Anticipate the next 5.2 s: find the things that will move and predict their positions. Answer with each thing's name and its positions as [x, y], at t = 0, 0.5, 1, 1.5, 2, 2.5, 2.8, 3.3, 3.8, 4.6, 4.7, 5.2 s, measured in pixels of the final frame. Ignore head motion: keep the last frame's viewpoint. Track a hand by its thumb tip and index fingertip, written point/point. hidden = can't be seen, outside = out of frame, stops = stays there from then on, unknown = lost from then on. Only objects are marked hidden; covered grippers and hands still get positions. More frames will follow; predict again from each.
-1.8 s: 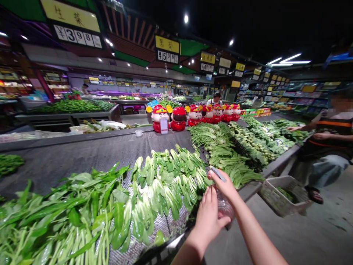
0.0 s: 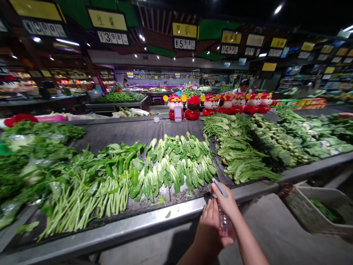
clear plastic spray bottle with grey top: [224, 216] [217, 191] [205, 186] [187, 191] [175, 196] [187, 208] [189, 221] [184, 241] [164, 235] [154, 193] [153, 193] [140, 203]
left hand: [233, 245]/[217, 201] [226, 212]/[211, 176] [212, 208]/[199, 172] [191, 211]/[182, 176] [179, 215]/[170, 181] [189, 231]/[184, 189] [189, 248]/[187, 201] outside/[183, 218] outside/[163, 213] [152, 215]/[152, 180] [151, 213]/[150, 179] [141, 226]/[141, 187]
right hand: [213, 184]/[210, 182] [207, 162]/[205, 162] [196, 158]/[196, 161] [178, 161]/[179, 167] [166, 166]/[167, 173] [181, 173]/[182, 175] [187, 182]/[186, 188] [183, 197]/[183, 201] [161, 196]/[164, 193] [149, 163]/[152, 171] [146, 163]/[148, 168] [134, 171]/[138, 177]

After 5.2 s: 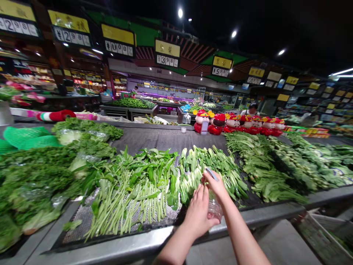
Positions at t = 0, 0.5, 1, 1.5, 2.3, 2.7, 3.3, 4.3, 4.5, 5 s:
clear plastic spray bottle with grey top: [214, 202] [207, 236] [224, 248] [222, 238] [220, 214] [208, 210] [187, 215] [176, 218] [179, 223] [177, 252]
left hand: [218, 223]/[208, 187] outside/[204, 213] outside/[218, 225] outside/[214, 215] [223, 243]/[210, 200] [209, 240]/[199, 197] [190, 245]/[180, 202] unknown
right hand: [205, 171]/[204, 178] [200, 196]/[199, 204] [213, 205]/[211, 208] [211, 201]/[207, 200] [216, 180]/[210, 181] unknown

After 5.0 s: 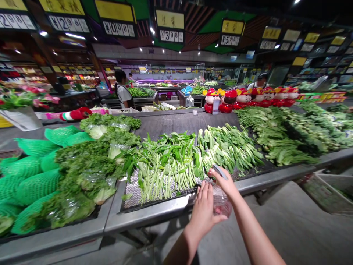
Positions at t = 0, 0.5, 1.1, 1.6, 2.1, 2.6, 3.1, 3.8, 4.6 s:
clear plastic spray bottle with grey top: [221, 197] [214, 208] [195, 214] [195, 195] [194, 190] [191, 193] [181, 195] [164, 197] [140, 210]
left hand: [227, 223]/[214, 186] [219, 234]/[208, 195] [199, 240]/[191, 199] [198, 215]/[190, 181] [200, 211]/[190, 176] [197, 212]/[185, 180] [186, 216]/[178, 182] [165, 219]/[162, 185] [139, 235]/[140, 197]
right hand: [212, 170]/[209, 169] [205, 179]/[204, 174] [190, 185]/[191, 180] [189, 165]/[189, 171] [187, 162]/[185, 161] [184, 165]/[182, 167] [176, 167]/[175, 168] [160, 169]/[164, 164] [139, 177]/[145, 172]

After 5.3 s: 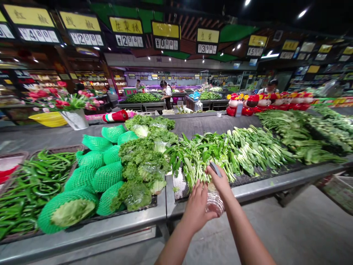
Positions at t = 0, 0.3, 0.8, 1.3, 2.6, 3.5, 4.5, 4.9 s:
clear plastic spray bottle with grey top: [214, 196] [213, 198] [208, 200] [204, 203] [208, 216] [216, 228] [228, 209] [232, 201]
left hand: [217, 217]/[209, 185] [216, 219]/[208, 186] [210, 219]/[203, 189] [208, 225]/[200, 192] [213, 238]/[202, 203] [223, 252]/[212, 212] [233, 231]/[223, 198] [236, 220]/[227, 189]
right hand: [209, 167]/[207, 165] [207, 168]/[206, 168] [202, 171]/[202, 167] [200, 173]/[198, 173] [205, 190]/[202, 189] [210, 201]/[208, 202] [225, 189]/[223, 184] [228, 181]/[227, 176]

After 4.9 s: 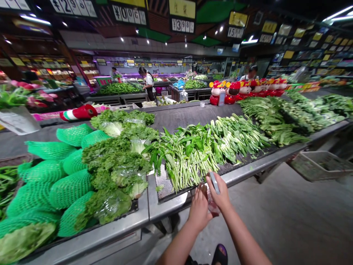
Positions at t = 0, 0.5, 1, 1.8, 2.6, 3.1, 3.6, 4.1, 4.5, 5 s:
clear plastic spray bottle with grey top: [212, 199] [218, 190] [228, 184] [235, 177] [233, 205] [250, 185] [265, 168] [267, 159] [258, 149] [261, 146]
left hand: [217, 216]/[209, 186] [222, 207]/[214, 179] [231, 200]/[222, 172] [234, 192]/[230, 168] [232, 224]/[227, 194] [250, 200]/[241, 177] [265, 181]/[252, 162] [267, 171]/[254, 154] [257, 161]/[247, 146] [262, 156]/[251, 142]
right hand: [208, 179]/[207, 174] [216, 171]/[214, 166] [226, 163]/[224, 160] [235, 156]/[232, 155] [229, 180]/[227, 178] [243, 164]/[238, 160] [259, 148]/[253, 148] [262, 138]/[257, 140] [252, 131]/[248, 133] [255, 128]/[253, 133]

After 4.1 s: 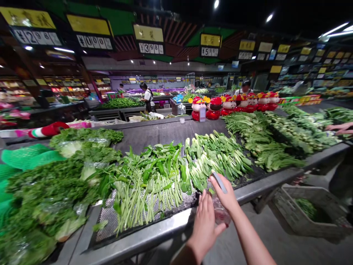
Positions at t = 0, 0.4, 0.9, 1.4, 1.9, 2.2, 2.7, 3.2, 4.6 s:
clear plastic spray bottle with grey top: [221, 208] [213, 190] [222, 183] [252, 173] [268, 170] [269, 167] [272, 159] [276, 171] [289, 165]
left hand: [223, 226]/[211, 195] [215, 206]/[206, 182] [225, 197]/[215, 175] [254, 187]/[239, 167] [274, 183]/[254, 164] [277, 179]/[255, 161] [283, 170]/[260, 154] [286, 183]/[266, 164] [293, 169]/[271, 154]
right hand: [212, 178]/[210, 179] [205, 165]/[204, 166] [215, 159]/[214, 165] [242, 151]/[239, 154] [257, 148]/[254, 151] [257, 146]/[256, 151] [261, 140]/[256, 144] [264, 151]/[259, 152] [275, 147]/[268, 149]

